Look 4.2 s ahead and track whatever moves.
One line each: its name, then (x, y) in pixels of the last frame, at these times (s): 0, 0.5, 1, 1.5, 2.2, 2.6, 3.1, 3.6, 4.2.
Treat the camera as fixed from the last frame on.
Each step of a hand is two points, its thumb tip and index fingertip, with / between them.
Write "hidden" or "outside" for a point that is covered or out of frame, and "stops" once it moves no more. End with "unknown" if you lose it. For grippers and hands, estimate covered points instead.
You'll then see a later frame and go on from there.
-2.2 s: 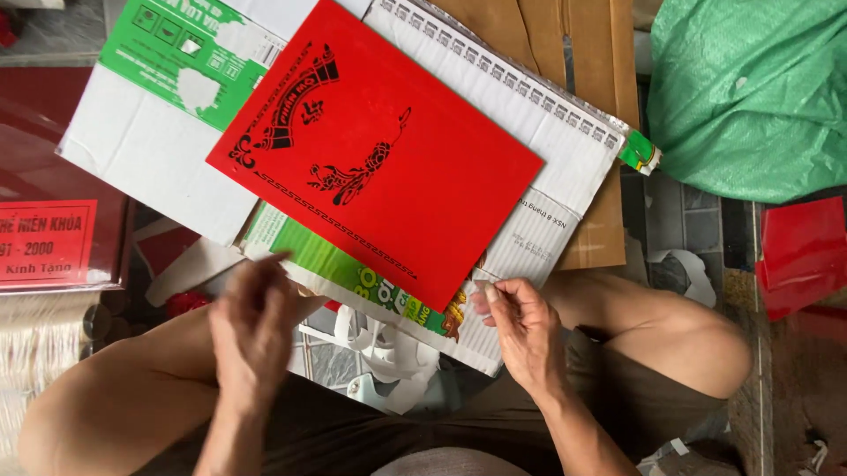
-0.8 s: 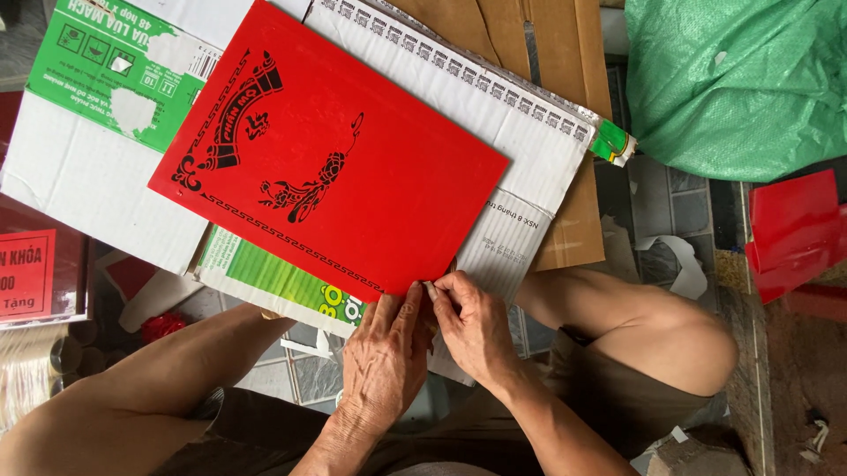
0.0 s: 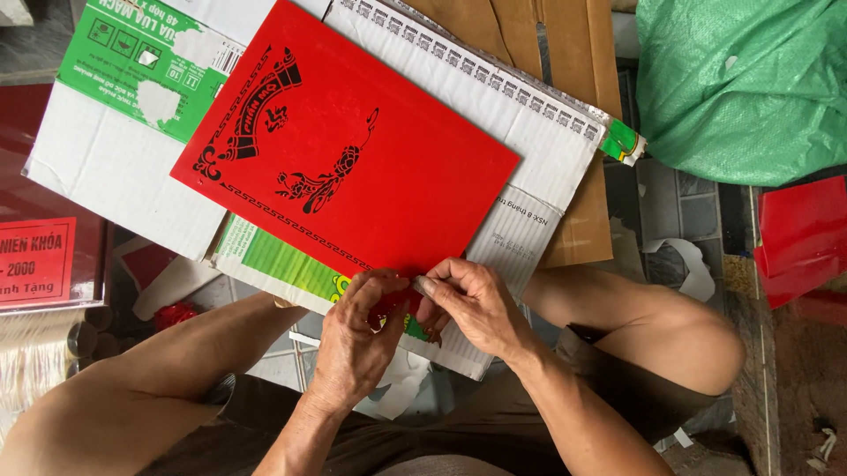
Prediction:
small blade with wrapped grip: (422, 284) (460, 288) (445, 297) (431, 298) (436, 299) (447, 290) (463, 275) (432, 298) (428, 295)
left hand: (404, 306)/(405, 281) (399, 259)/(390, 262) (391, 359)/(396, 345) (407, 361)/(413, 330) (407, 358)/(415, 320) (406, 350)/(406, 299) (413, 358)/(428, 295) (401, 358)/(410, 302) (403, 353)/(407, 306)
right hand: (427, 282)/(422, 292) (465, 290)/(458, 299) (451, 300)/(446, 306) (435, 302)/(434, 303) (437, 303)/(438, 308) (452, 293)/(450, 299) (470, 279)/(463, 283) (436, 299)/(438, 302) (430, 299)/(433, 303)

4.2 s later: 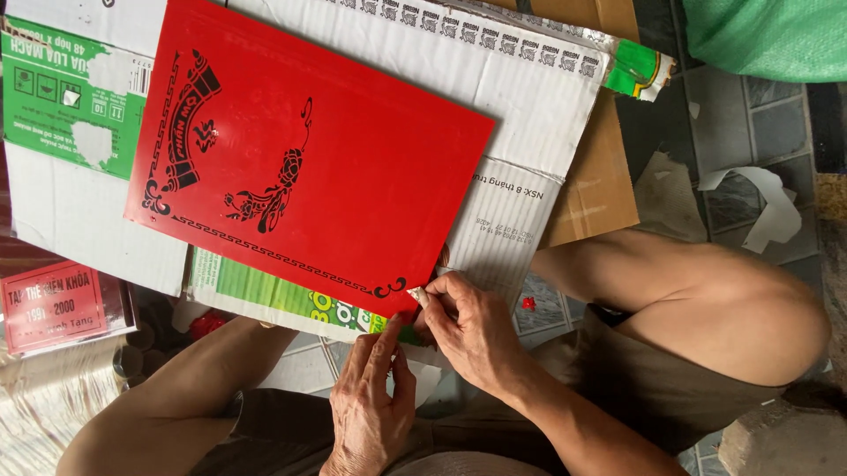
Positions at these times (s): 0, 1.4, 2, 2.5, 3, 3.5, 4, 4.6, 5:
small blade with wrapped grip: (418, 295) (408, 335) (418, 307) (406, 341) (417, 305) (416, 304) (416, 310) (415, 301) (412, 314)
left hand: (398, 359)/(395, 310) (390, 348)/(386, 342) (400, 348)/(395, 310) (398, 354)/(392, 337) (389, 349)/(385, 332) (400, 343)/(398, 299) (374, 339)/(372, 335) (397, 345)/(394, 304) (399, 354)/(395, 310)
right hand: (420, 300)/(425, 302) (417, 337)/(419, 344) (419, 309)/(427, 309) (406, 344)/(410, 349) (422, 311)/(426, 309) (416, 311)/(411, 314) (423, 315)/(421, 317) (419, 307)/(422, 303) (416, 317)/(409, 323)

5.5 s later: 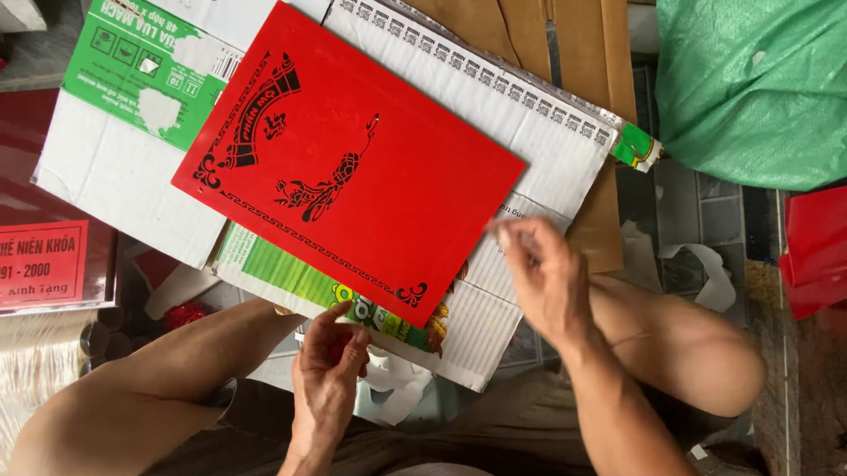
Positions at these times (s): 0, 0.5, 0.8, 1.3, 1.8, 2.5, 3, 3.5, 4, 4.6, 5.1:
small blade with wrapped grip: (495, 226) (487, 143) (501, 179) (475, 249) (464, 279) (446, 287) (446, 288) (434, 288) (437, 293) (439, 280) (440, 281)
left hand: (361, 332)/(355, 313) (341, 312)/(344, 282) (322, 316)/(329, 285) (257, 285)/(270, 261) (332, 347)/(335, 313) (417, 343)/(420, 301) (417, 331)/(426, 274) (403, 320)/(415, 281) (388, 324)/(384, 322) (412, 313)/(409, 272) (409, 314)/(411, 268)
right hand: (502, 236)/(500, 236) (493, 137)/(502, 144) (507, 176)/(506, 179) (483, 250)/(477, 245) (466, 287)/(462, 283) (449, 290)/(445, 297) (447, 290)/(445, 298) (437, 289)/(429, 297) (445, 297)/(440, 304) (442, 283)/(441, 288) (440, 283)/(442, 288)

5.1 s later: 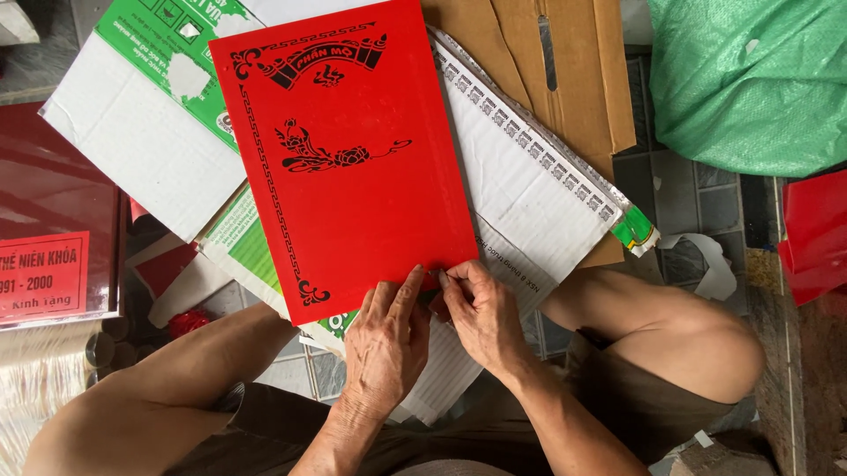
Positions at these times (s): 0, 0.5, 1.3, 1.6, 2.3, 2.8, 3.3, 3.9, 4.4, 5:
left hand: (414, 311)/(415, 264) (415, 303)/(421, 265) (408, 305)/(415, 278) (411, 280)/(409, 271) (391, 260)/(384, 264) (385, 295)/(382, 297) (364, 259)/(359, 264) (367, 299)/(361, 292) (365, 283)/(364, 292) (323, 306)/(320, 303)
right hand: (443, 280)/(446, 285) (444, 272)/(437, 281) (434, 279)/(430, 291) (430, 276)/(426, 286) (451, 268)/(447, 277) (452, 280)/(448, 287) (454, 276)/(448, 284) (452, 282)/(448, 290) (451, 280)/(448, 289) (395, 337)/(403, 336)

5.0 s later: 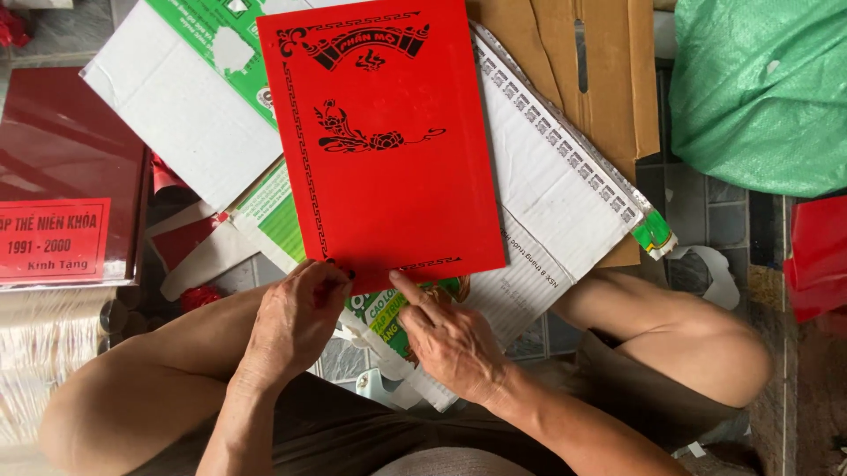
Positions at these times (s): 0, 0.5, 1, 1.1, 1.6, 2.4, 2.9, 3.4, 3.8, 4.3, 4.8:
left hand: (345, 286)/(342, 283) (344, 284)/(340, 281) (348, 276)/(344, 272) (352, 274)/(349, 269) (384, 278)/(380, 278) (362, 242)/(364, 251) (335, 289)/(342, 293) (287, 282)/(294, 286) (278, 274)/(280, 277) (321, 315)/(325, 307) (279, 340)/(289, 331)
right hand: (411, 322)/(419, 321) (448, 308)/(457, 307) (424, 316)/(432, 322) (413, 316)/(421, 315) (446, 313)/(453, 309) (421, 317)/(429, 312) (412, 318)/(419, 310) (399, 326)/(405, 318) (394, 329)/(401, 327) (402, 323)/(408, 320) (409, 318)/(419, 323)

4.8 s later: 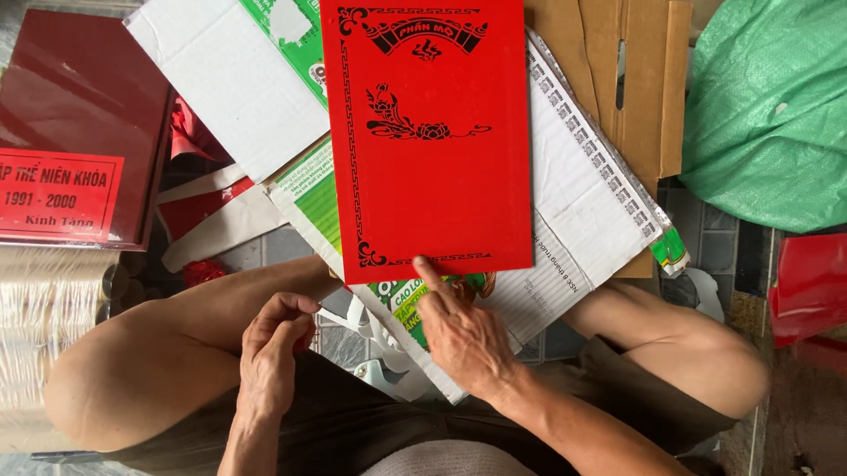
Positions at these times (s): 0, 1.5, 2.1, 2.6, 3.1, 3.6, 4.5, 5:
left hand: (302, 320)/(313, 311) (490, 306)/(499, 270) (493, 296)/(502, 255) (494, 295)/(502, 255) (494, 296)/(503, 251) (490, 298)/(488, 270) (492, 282)/(500, 248) (497, 282)/(501, 253)
right hand: (433, 310)/(443, 316) (523, 263)/(524, 269) (520, 262)/(521, 266) (520, 261)/(520, 267) (521, 259)/(522, 265) (514, 272)/(504, 281) (517, 257)/(513, 262) (518, 263)/(509, 269)

